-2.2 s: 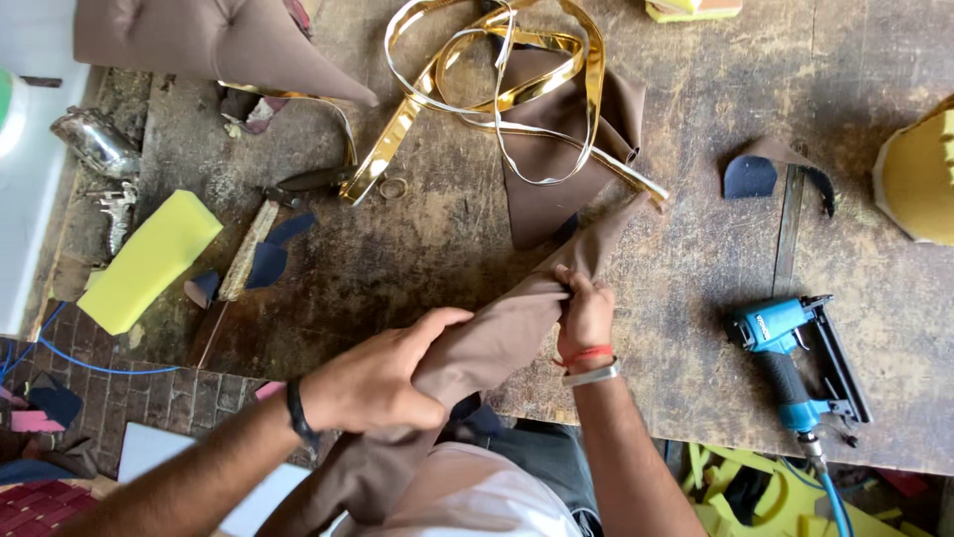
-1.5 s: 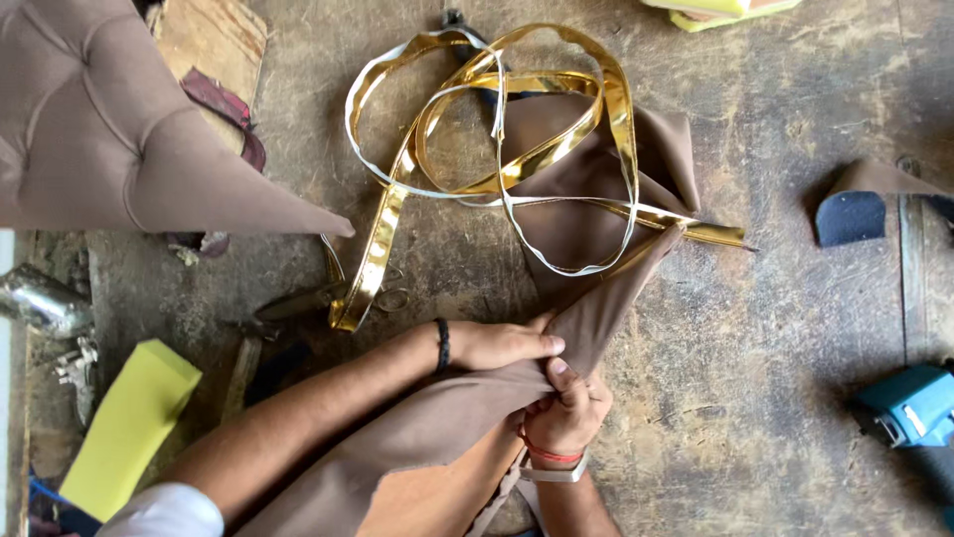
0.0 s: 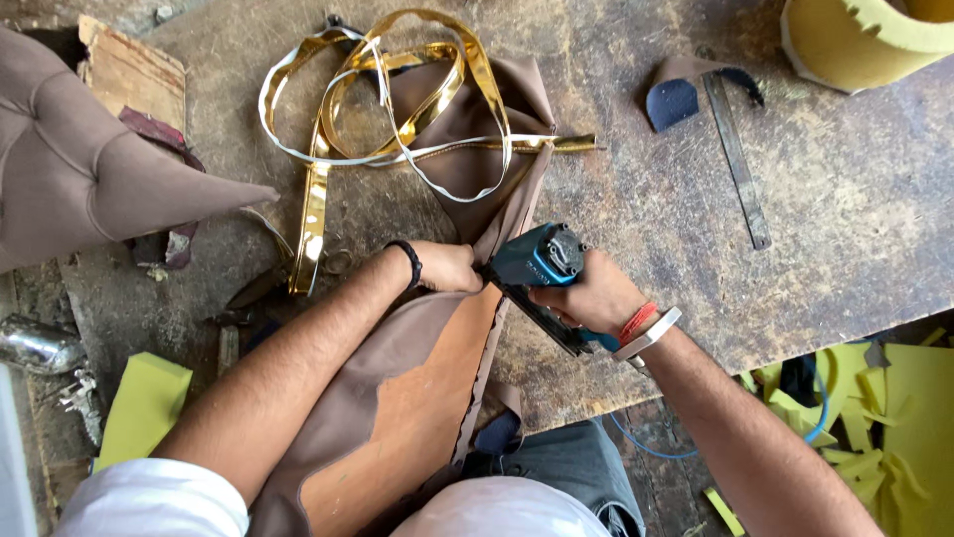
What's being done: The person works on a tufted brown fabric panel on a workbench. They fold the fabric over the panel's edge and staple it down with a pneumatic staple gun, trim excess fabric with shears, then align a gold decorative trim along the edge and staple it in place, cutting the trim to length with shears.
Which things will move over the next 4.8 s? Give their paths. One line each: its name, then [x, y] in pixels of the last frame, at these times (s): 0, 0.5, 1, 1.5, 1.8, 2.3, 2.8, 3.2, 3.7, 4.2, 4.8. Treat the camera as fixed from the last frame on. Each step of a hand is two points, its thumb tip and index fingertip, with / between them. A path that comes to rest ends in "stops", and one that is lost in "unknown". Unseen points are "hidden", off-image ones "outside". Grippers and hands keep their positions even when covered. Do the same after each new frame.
tufted brown fabric panel: [410, 380] [417, 380] [453, 376] [469, 361] [475, 352] [498, 324] [460, 349] [446, 355] [437, 356] [439, 355] [424, 358]
blue pneumatic staple gun: [549, 280] [623, 241] [688, 242] [688, 242] [688, 242] [688, 242] [688, 242] [702, 248] [663, 234] [624, 226] [602, 266]
left hand: [474, 288]/[453, 287] [481, 284]/[466, 269] [523, 264]/[517, 222] [532, 276]/[537, 232] [534, 270]/[548, 226] [573, 241]/[575, 196] [535, 262]/[560, 229] [537, 263]/[564, 234] [536, 263]/[562, 236] [535, 263]/[543, 227] [525, 276]/[514, 245]
right hand: [535, 296]/[550, 303] [611, 272]/[637, 240] [539, 201]/[534, 216] [553, 218]/[549, 220] [572, 209]/[566, 210] [601, 230]/[584, 221] [566, 246]/[573, 253] [636, 279]/[681, 251] [632, 250]/[652, 249] [603, 235]/[617, 249] [583, 277]/[597, 282]

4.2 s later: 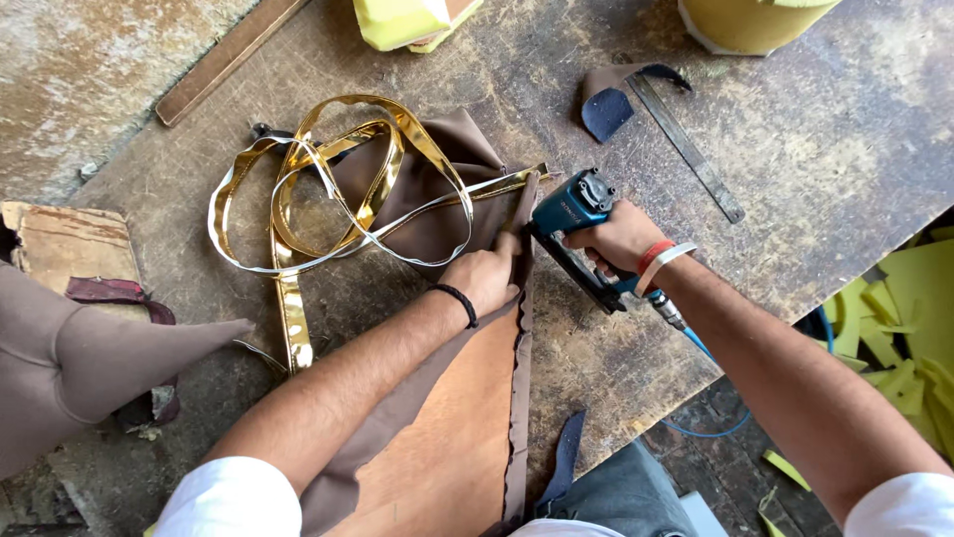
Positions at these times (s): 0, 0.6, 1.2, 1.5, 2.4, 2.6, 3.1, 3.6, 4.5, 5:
tufted brown fabric panel: [447, 410] [433, 418] [426, 428] [433, 430] [457, 310] [483, 289] [488, 279] [488, 275] [508, 321] [435, 414]
blue pneumatic staple gun: [584, 231] [575, 275] [558, 299] [595, 252] [635, 255] stops
left hand: [512, 288]/[509, 251] [507, 304]/[486, 276] [484, 323]/[456, 289] [495, 298]/[480, 286] [535, 420]/[505, 356] [523, 393]/[502, 346] [535, 360]/[537, 294] [538, 315]/[532, 313] [519, 313]/[505, 302] [413, 278]/[461, 282]
right hand: [567, 243]/[585, 252] [562, 289]/[577, 290] [539, 317]/[561, 321] [591, 277]/[610, 254] [558, 333]/[544, 327] [575, 330]/[567, 327] [553, 333]/[541, 317] [576, 307]/[568, 309] [577, 297]/[568, 312] [444, 259]/[454, 295]

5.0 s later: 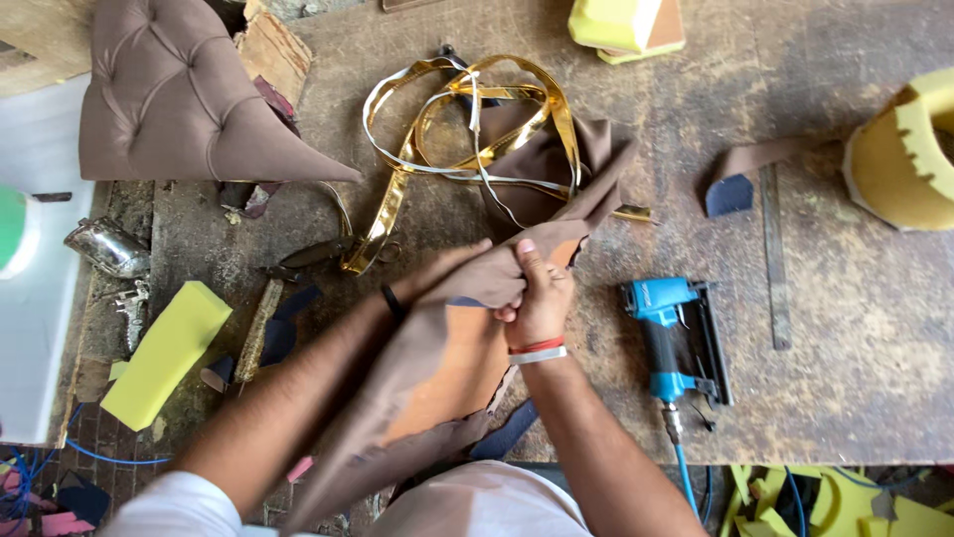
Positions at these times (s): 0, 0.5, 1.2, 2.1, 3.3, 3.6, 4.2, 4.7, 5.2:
tufted brown fabric panel: [447, 351] [402, 322] [421, 367] [424, 362] [435, 365] [441, 382] [442, 389] [439, 401] [438, 396]
blue pneumatic staple gun: [675, 337] [675, 337] [650, 334] [667, 337] [671, 335] [666, 339] [613, 339] [597, 351] [589, 363]
left hand: [495, 241]/[527, 268] [460, 241]/[459, 272] [458, 314]/[460, 255] [470, 305]/[479, 255] [503, 307]/[537, 261] [516, 307]/[557, 299] [509, 315]/[517, 270] [508, 327]/[504, 307] [481, 329]/[496, 305]
right hand: [529, 241]/[519, 272] [463, 249]/[458, 276] [628, 359]/[648, 344] [616, 338]/[651, 306] [626, 350]/[674, 330] [637, 348]/[666, 334] [598, 353]/[592, 339] [578, 370]/[571, 354] [571, 388]/[565, 372]

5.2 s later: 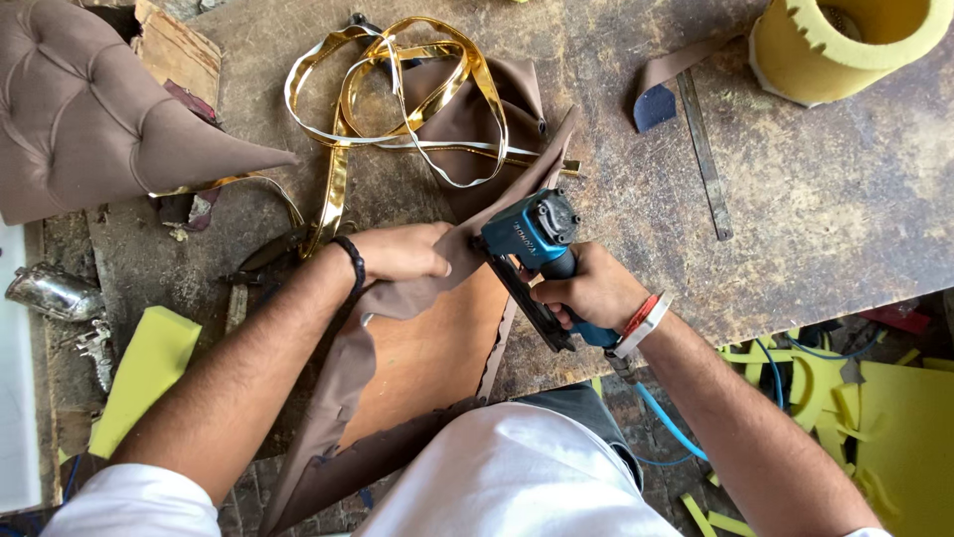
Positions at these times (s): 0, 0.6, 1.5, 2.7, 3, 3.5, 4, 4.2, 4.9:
tufted brown fabric panel: [417, 343] [430, 319] [402, 293] [451, 318] [447, 328] [442, 329] [415, 274] [423, 264] [416, 249]
blue pneumatic staple gun: [540, 261] [584, 232] [597, 239] [549, 264] [540, 272] [498, 308] [572, 235] [584, 257] [584, 257]
left hand: [444, 270]/[455, 248] [396, 241]/[430, 229] [375, 233]/[413, 233] [450, 272]/[439, 222] [450, 282]/[436, 241] [450, 315]/[428, 233] [397, 265]/[399, 205] [414, 250]/[402, 184] [390, 230]/[377, 180]
right hand: [535, 299]/[527, 288] [591, 271]/[609, 235] [387, 295]/[414, 316] [561, 302]/[574, 311] [554, 311]/[570, 323] [518, 342]/[538, 340] [572, 270]/[595, 223] [510, 279]/[517, 242] [389, 255]/[398, 274]

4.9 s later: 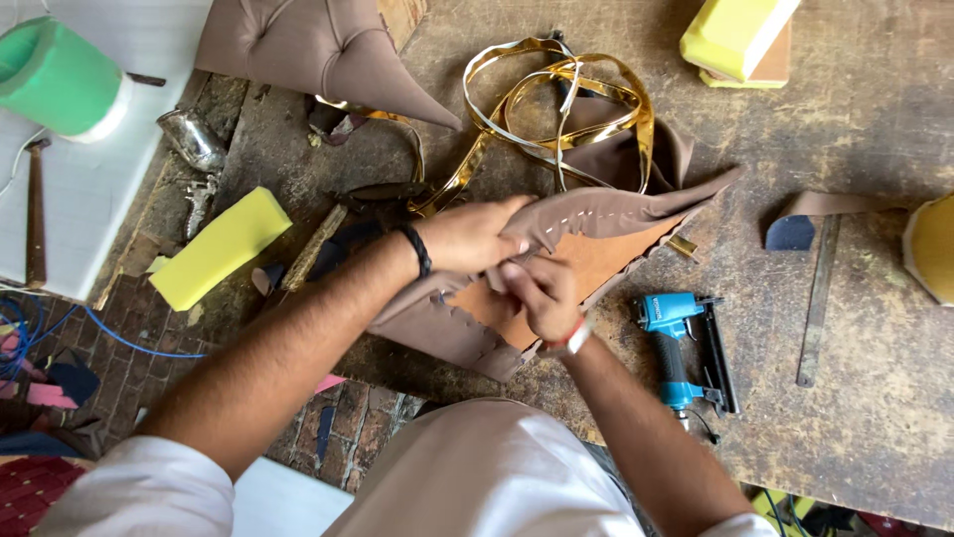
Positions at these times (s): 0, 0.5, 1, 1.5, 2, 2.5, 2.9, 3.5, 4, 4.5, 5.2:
tufted brown fabric panel: [537, 268] [541, 274] [554, 274] [544, 277] [532, 285] [540, 283] [536, 284] [533, 288] [511, 321] [500, 307] [496, 311]
blue pneumatic staple gun: [686, 352] [686, 352] [687, 344] [629, 324] [631, 332] [612, 359] [603, 367] [703, 345] [805, 372] [802, 393] [802, 393]
left hand: [526, 243]/[532, 194] [528, 241]/[516, 220] [534, 249]/[505, 227] [515, 229]/[505, 223] [522, 278]/[520, 218] [501, 299]/[514, 223] [497, 306]/[511, 224] [482, 309]/[503, 246] [404, 304]/[457, 276] [388, 351]/[425, 330] [390, 365]/[421, 339]
right hand: [512, 262]/[508, 282] [536, 242]/[526, 249] [646, 354]/[691, 326] [601, 341]/[599, 313] [602, 353]/[598, 306] [584, 383]/[586, 345] [581, 385]/[578, 346] [670, 356]/[687, 347] [759, 381]/[805, 344] [650, 356]/[637, 319] [625, 358]/[602, 313]

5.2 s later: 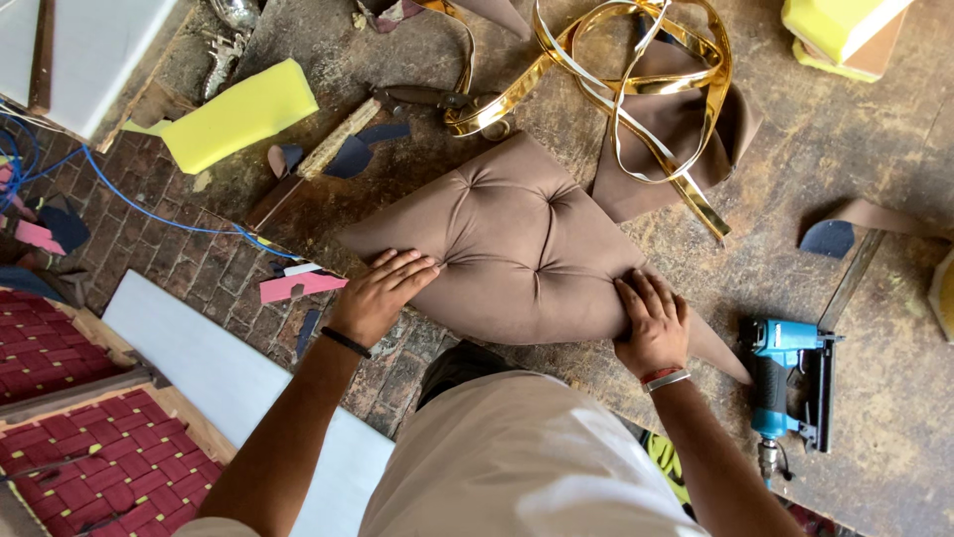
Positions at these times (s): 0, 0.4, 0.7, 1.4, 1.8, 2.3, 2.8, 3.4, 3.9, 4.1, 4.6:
tufted brown fabric panel: [514, 254] [479, 254] [481, 272] [475, 283] [471, 291] [475, 266] [466, 262] [478, 267] [474, 266] [480, 263] [483, 270]
large metal shears: [429, 100] [429, 100] [429, 100] [433, 101] [475, 274] [581, 415] [689, 381] [633, 364] [620, 330] [594, 288] [592, 285]
left hand: [400, 281]/[437, 263] [420, 163]/[418, 159] [424, 152]/[441, 133] [425, 110]/[432, 94] [474, 265]/[471, 267] [570, 381]/[587, 379] [623, 317]/[624, 316] [632, 328]/[632, 331] [649, 341]/[648, 344] [651, 344]/[655, 351] [677, 390]/[682, 392]
right hand: [630, 329]/[621, 280] [591, 325]/[585, 291] [572, 285]/[582, 265] [539, 365]/[545, 355] [518, 345]/[526, 321] [568, 437]/[592, 438] [694, 434]/[736, 417] [637, 384]/[666, 373] [612, 358]/[640, 366] [613, 339]/[633, 343] [669, 379]/[676, 369]

